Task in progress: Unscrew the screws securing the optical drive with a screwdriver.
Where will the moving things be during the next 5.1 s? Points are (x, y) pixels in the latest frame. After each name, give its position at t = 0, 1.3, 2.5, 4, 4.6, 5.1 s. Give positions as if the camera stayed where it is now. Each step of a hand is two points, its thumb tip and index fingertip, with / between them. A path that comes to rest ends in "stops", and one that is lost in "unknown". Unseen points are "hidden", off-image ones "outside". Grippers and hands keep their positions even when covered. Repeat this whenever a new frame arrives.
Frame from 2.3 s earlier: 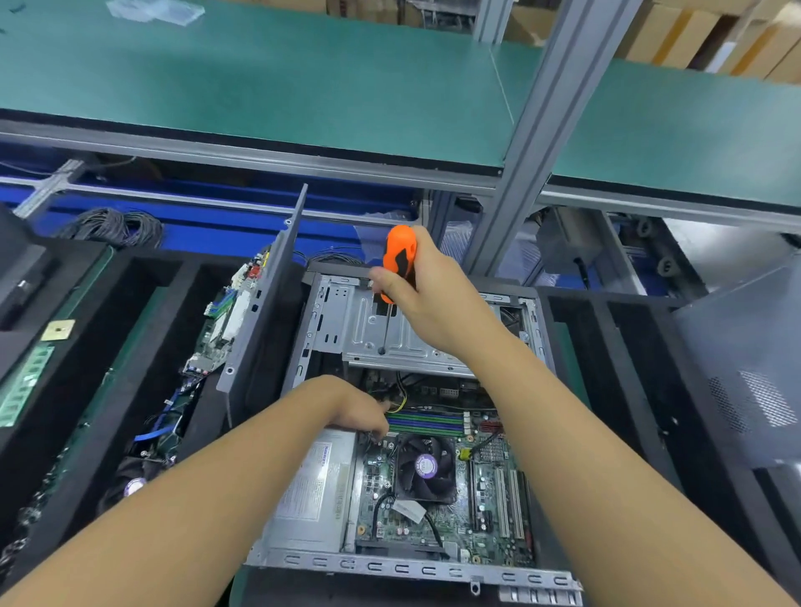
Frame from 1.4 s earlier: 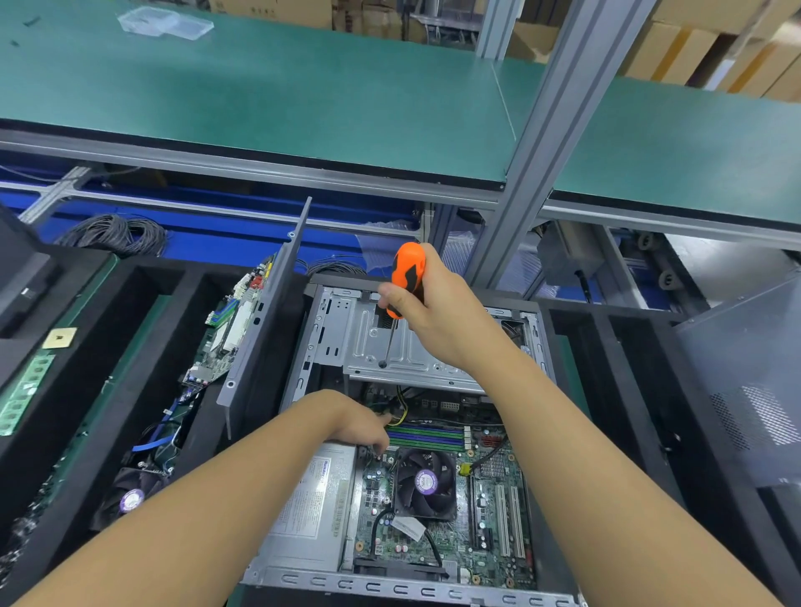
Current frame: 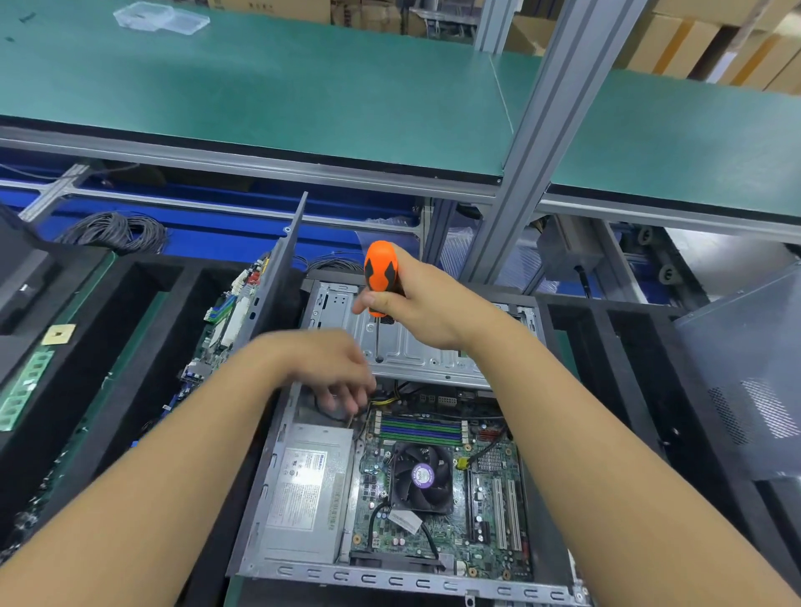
left hand: (374, 379)/(366, 390) (407, 304)/(395, 281) (393, 310)/(396, 284) (404, 316)/(403, 298) (388, 310)/(398, 303) (388, 313)/(399, 288)
right hand: (358, 295)/(370, 282) (382, 251)/(386, 255) (378, 261)/(383, 249) (359, 251)/(391, 250) (372, 261)/(382, 252) (376, 261)/(381, 247)

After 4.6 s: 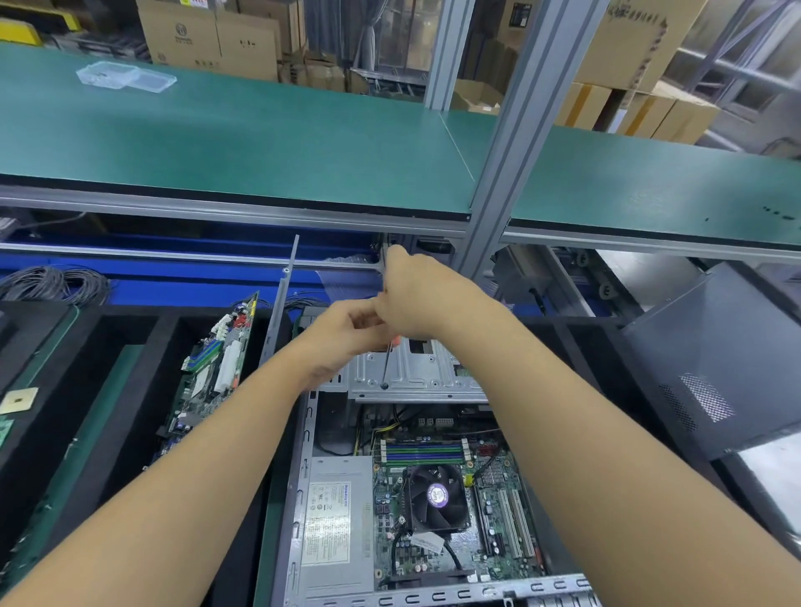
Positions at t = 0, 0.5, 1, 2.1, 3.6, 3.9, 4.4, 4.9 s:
orange and black screwdriver: (394, 339) (393, 334) (385, 329) (397, 325) (456, 279) (485, 290) (671, 322) (742, 423)
left hand: (401, 335)/(410, 328) (401, 338)/(408, 315) (404, 338)/(406, 318) (369, 345)/(356, 344) (368, 433)/(369, 440) (417, 421)/(423, 432) (479, 393)/(487, 395) (615, 471)/(614, 480)
right hand: (388, 291)/(396, 283) (392, 291)/(395, 278) (387, 293)/(392, 278) (388, 284)/(402, 266) (434, 223)/(446, 206) (469, 227)/(484, 221) (632, 304)/(665, 303) (671, 421)/(646, 384)

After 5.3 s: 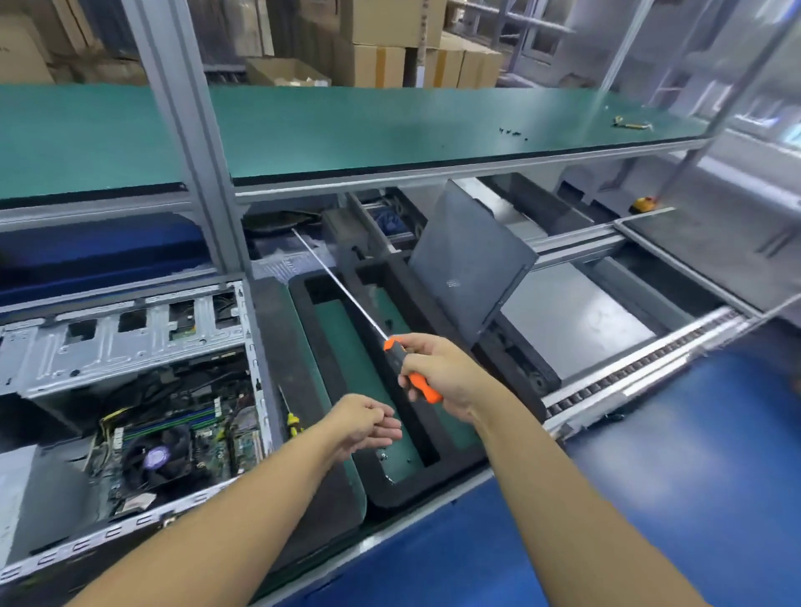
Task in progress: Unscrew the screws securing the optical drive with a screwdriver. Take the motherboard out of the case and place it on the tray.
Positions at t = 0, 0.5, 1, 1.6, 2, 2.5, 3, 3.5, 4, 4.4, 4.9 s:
orange and black screwdriver: (390, 345) (396, 347) outside hidden hidden outside hidden hidden hidden hidden hidden
left hand: (378, 412)/(391, 415) (371, 371)/(393, 378) (58, 411)/(85, 379) outside outside outside outside outside (72, 423)/(87, 418) (71, 422)/(83, 432) (70, 419)/(84, 431)
right hand: (408, 372)/(383, 353) (401, 366)/(384, 353) (77, 453)/(46, 426) outside outside outside outside outside (152, 451)/(145, 422) (158, 498)/(136, 424) (146, 481)/(126, 409)

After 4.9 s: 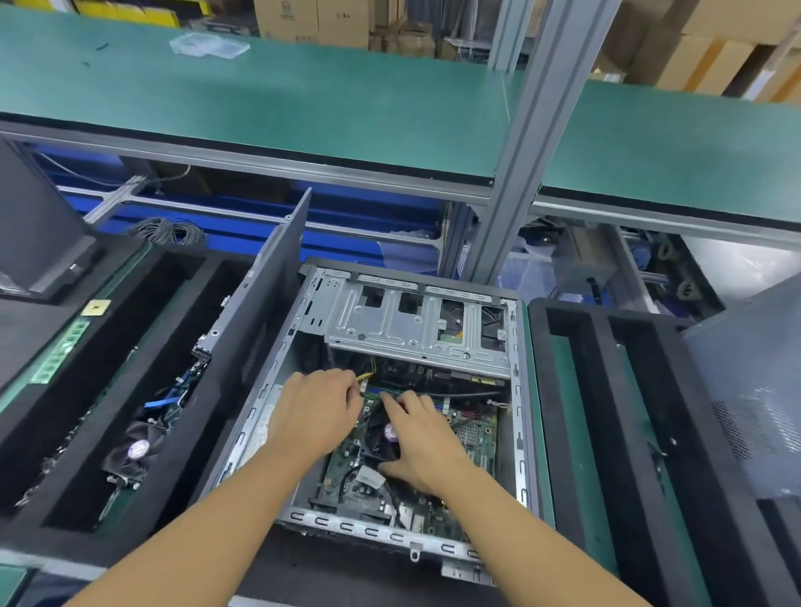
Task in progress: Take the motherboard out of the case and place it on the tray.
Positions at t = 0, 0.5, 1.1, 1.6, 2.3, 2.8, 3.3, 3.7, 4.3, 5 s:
green motherboard with CPU fan: (413, 453) (412, 446) (411, 441) (414, 437) (410, 430) (411, 427) (409, 434) (409, 434) (405, 432) (401, 413)
left hand: (352, 382)/(354, 394) (352, 384)/(356, 394) (352, 391)/(354, 393) (366, 480)/(366, 489) (350, 500)/(342, 511) (356, 502)/(378, 476) (351, 509)/(379, 482) (368, 501)/(359, 497) (362, 523)/(340, 514) (324, 448)/(317, 455)
right hand: (379, 464)/(384, 387) (398, 440)/(395, 418) (409, 503)/(399, 478) (403, 507)/(394, 470) (399, 479)/(409, 467) (381, 470)/(412, 457) (377, 489)/(404, 470) (374, 485)/(404, 468) (376, 474)/(412, 464) (373, 431)/(408, 441)

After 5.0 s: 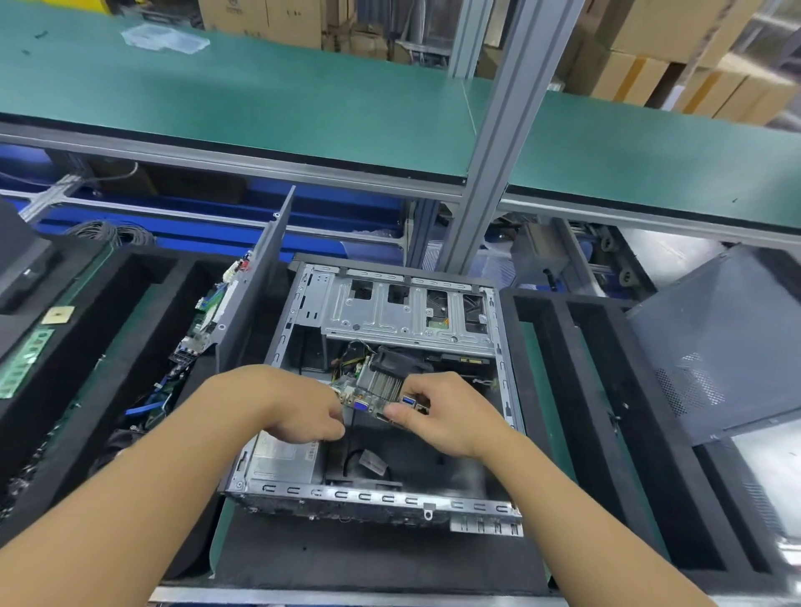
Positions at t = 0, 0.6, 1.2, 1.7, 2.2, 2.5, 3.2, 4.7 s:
green motherboard with CPU fan: (407, 390) (429, 397) (497, 328) (722, 341) (688, 383) (634, 421) (629, 441) (587, 436)
left hand: (343, 426)/(332, 436) (326, 399)/(316, 424) (374, 362)/(367, 380) (507, 357)/(498, 380) (562, 367)/(576, 364) (560, 373)/(561, 386) (564, 359)/(571, 366) (282, 321)/(274, 316)
right hand: (385, 408)/(415, 415) (421, 340)/(461, 371) (557, 247)/(528, 285) (700, 334)/(702, 333) (681, 443)/(713, 436) (654, 478)/(641, 468) (578, 480)/(587, 474) (487, 395)/(479, 375)

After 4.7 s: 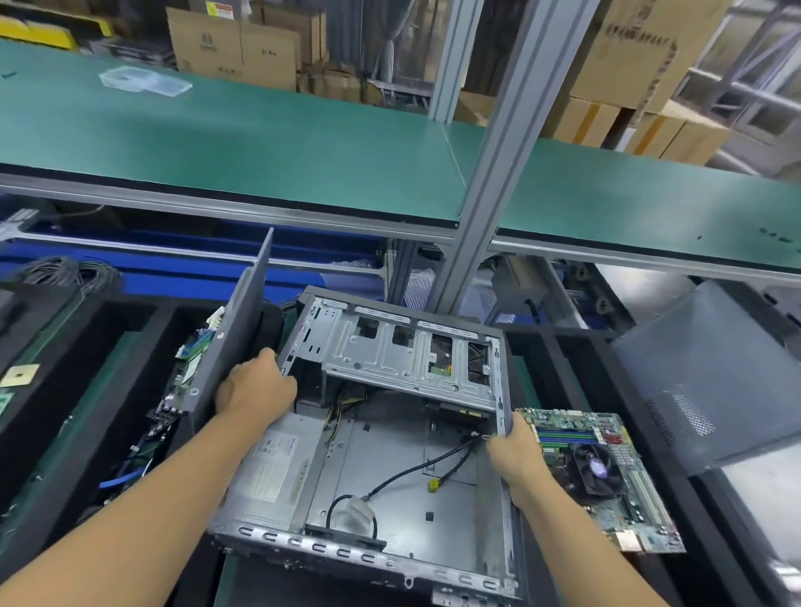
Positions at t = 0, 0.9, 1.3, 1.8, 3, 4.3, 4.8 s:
open desktop computer case: (386, 438) (384, 451) (392, 450) (369, 437) (353, 384) (354, 387) (370, 374)
left hand: (281, 376)/(272, 371) (285, 381)/(265, 400) (314, 343)/(295, 361) (326, 329)/(308, 310) (251, 338)/(269, 292) (279, 409)/(226, 407) (285, 335)/(278, 330)
right hand: (497, 444)/(487, 422) (493, 480)/(498, 447) (473, 506)/(505, 478) (482, 467)/(524, 468) (463, 440)/(485, 454) (456, 332)/(473, 320) (468, 389)/(507, 403)

